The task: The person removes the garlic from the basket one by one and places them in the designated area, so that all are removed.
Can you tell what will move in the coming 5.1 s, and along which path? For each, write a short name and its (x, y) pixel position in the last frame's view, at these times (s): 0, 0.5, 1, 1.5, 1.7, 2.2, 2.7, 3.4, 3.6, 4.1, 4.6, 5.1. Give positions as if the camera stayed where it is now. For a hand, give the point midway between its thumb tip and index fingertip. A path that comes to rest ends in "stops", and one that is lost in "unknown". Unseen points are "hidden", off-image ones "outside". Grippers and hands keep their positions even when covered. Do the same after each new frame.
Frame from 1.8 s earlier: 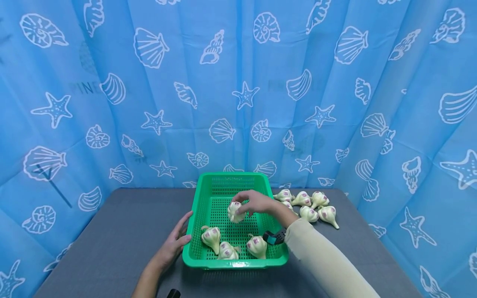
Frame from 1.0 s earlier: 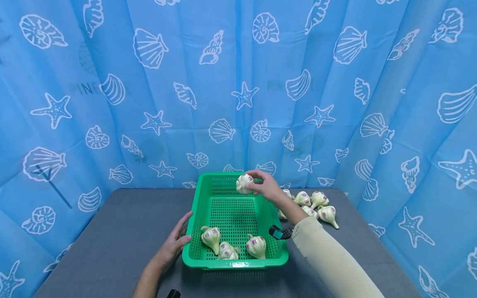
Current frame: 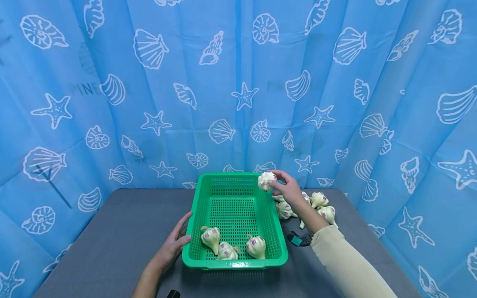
white garlic bulb with purple marks: (266, 181) (279, 190) (285, 200) (288, 213) (289, 217) (289, 225) stops
right hand: (274, 176) (286, 184) (292, 193) (295, 207) (295, 212) (295, 219) (296, 225) (301, 226) (305, 224) (308, 213) (298, 196) (283, 195)

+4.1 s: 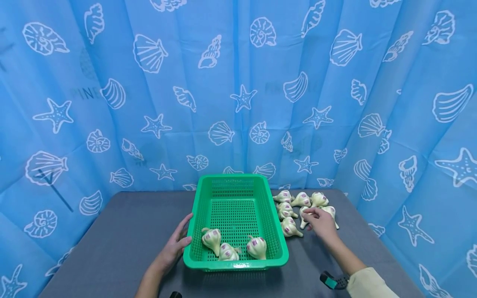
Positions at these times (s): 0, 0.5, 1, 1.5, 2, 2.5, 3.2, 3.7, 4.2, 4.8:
white garlic bulb with purple marks: (256, 248) (256, 248) (256, 248) (256, 248) (256, 248) (256, 248) (256, 248) (256, 248) (252, 252) (244, 249)
right hand: (308, 213) (298, 196) (283, 195) (264, 199) (248, 212) (243, 228) (244, 239) (246, 244) (243, 254) (242, 251)

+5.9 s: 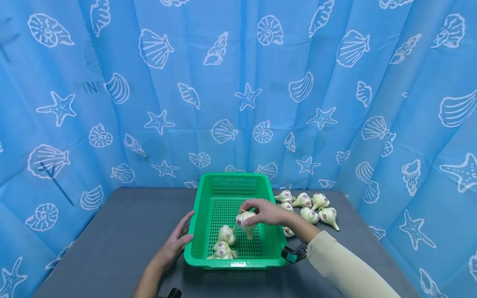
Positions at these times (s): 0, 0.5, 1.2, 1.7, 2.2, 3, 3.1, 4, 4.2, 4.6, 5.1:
white garlic bulb with purple marks: (246, 221) (256, 211) (268, 202) (281, 202) (292, 202) (307, 211) (309, 212) (317, 227) (318, 229) (318, 232) (317, 233)
right hand: (246, 218) (258, 207) (274, 198) (287, 199) (301, 198) (318, 207) (319, 209) (325, 226) (326, 229) stops

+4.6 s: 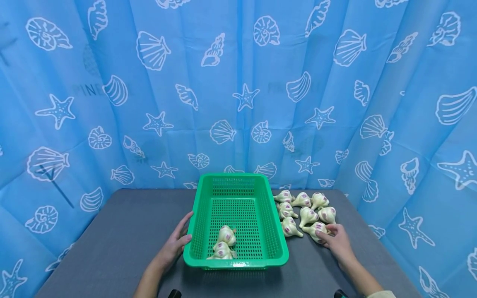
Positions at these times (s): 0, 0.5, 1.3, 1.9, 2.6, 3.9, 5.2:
right hand: (326, 230) (325, 231) (326, 229) (331, 219) (316, 199) (272, 191) (241, 212)

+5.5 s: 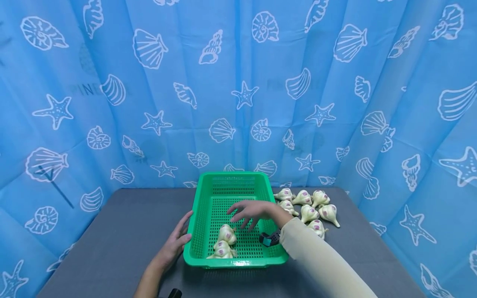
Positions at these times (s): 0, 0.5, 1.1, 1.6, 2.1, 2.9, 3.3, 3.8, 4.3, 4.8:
white garlic bulb with purple marks: (227, 234) (227, 234) (228, 234) (228, 234) (227, 234) (230, 216) (234, 204) (245, 185) (263, 175) (280, 177)
right hand: (234, 217) (227, 229) (226, 234) (226, 236) (224, 235) (231, 215) (237, 202) (249, 184) (268, 174) (285, 176)

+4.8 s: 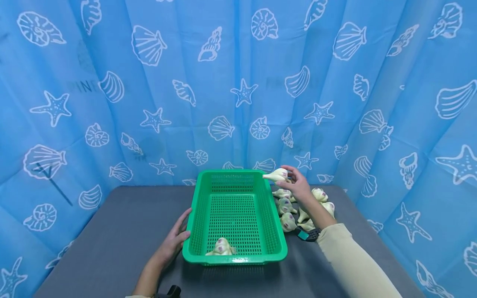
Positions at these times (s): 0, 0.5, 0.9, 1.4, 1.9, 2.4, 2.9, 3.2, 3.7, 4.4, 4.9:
white garlic bulb with purple marks: (279, 175) (297, 179) (311, 186) (328, 198) (336, 213) (338, 224) (338, 227) (334, 223) stops
right hand: (284, 174) (302, 177) (316, 183) (332, 195) (341, 210) (343, 221) (342, 225) (343, 225) (344, 227) (348, 228) (349, 227)

